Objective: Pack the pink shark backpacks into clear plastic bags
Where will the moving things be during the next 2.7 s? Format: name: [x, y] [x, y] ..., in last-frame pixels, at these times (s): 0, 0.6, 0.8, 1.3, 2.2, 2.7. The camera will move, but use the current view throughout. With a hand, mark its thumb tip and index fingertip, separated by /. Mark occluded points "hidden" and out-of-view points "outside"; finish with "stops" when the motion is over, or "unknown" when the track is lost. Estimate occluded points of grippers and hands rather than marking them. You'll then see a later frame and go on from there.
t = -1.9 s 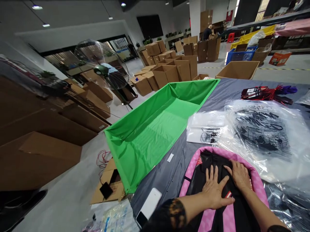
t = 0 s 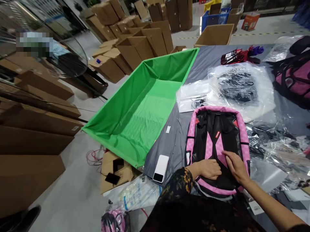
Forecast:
pink and black shark backpack: [217, 148] [213, 152] [213, 152] [211, 145] [208, 136] [210, 144]
clear plastic bag: hidden hidden hidden hidden [237, 94] [237, 101]
left hand: [218, 178]/[217, 175] [210, 160]/[212, 148] [209, 161]/[212, 149] [213, 154]/[213, 139] [208, 142]/[213, 138] [220, 144]/[217, 136]

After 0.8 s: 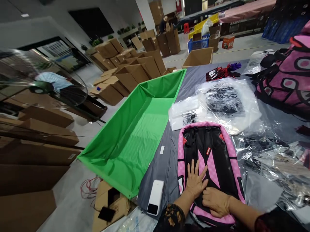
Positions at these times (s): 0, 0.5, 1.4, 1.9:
pink and black shark backpack: [209, 169] [205, 162] [203, 151] [204, 161]
clear plastic bag: hidden hidden [224, 105] [221, 115]
left hand: [207, 180]/[207, 166] [209, 172]/[206, 155] [204, 157]/[207, 153] [213, 160]/[210, 151]
right hand: [208, 205]/[204, 205] [214, 166]/[212, 157] [226, 119]/[227, 122] [210, 138]/[210, 141]

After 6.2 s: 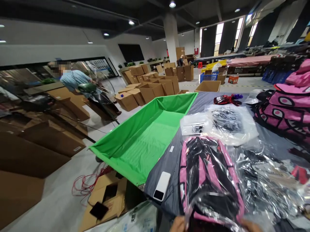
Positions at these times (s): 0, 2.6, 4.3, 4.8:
clear plastic bag: hidden [203, 169] [208, 167] [209, 174]

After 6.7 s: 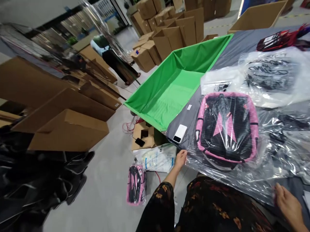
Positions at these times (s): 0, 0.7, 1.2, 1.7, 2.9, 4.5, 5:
left hand: [187, 151]/[188, 154] [187, 157]/[185, 157] [186, 161]/[187, 155] [186, 151]/[188, 157] [217, 158]/[216, 161] unknown
right hand: [277, 186]/[278, 193] [277, 192]/[277, 193] [284, 200]/[283, 191] [283, 181]/[284, 185] [286, 178]/[282, 177] outside outside

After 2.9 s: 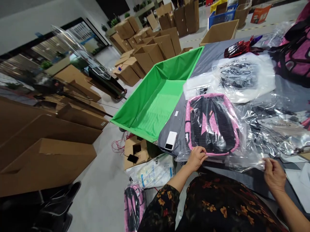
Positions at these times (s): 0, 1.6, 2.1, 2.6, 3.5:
strip of clear tape: hidden outside outside [296, 174] [219, 150]
right hand: [265, 159]/[263, 159] outside outside [297, 181]/[290, 184] [221, 151]/[223, 154]

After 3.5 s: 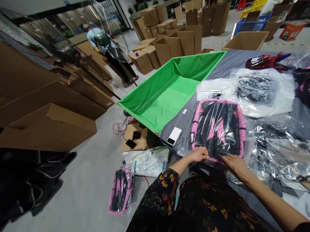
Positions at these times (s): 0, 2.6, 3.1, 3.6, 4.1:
strip of clear tape: hidden outside outside [255, 176] [198, 146]
right hand: [222, 160]/[223, 163] outside outside [253, 177]/[252, 181] [201, 150]/[201, 149]

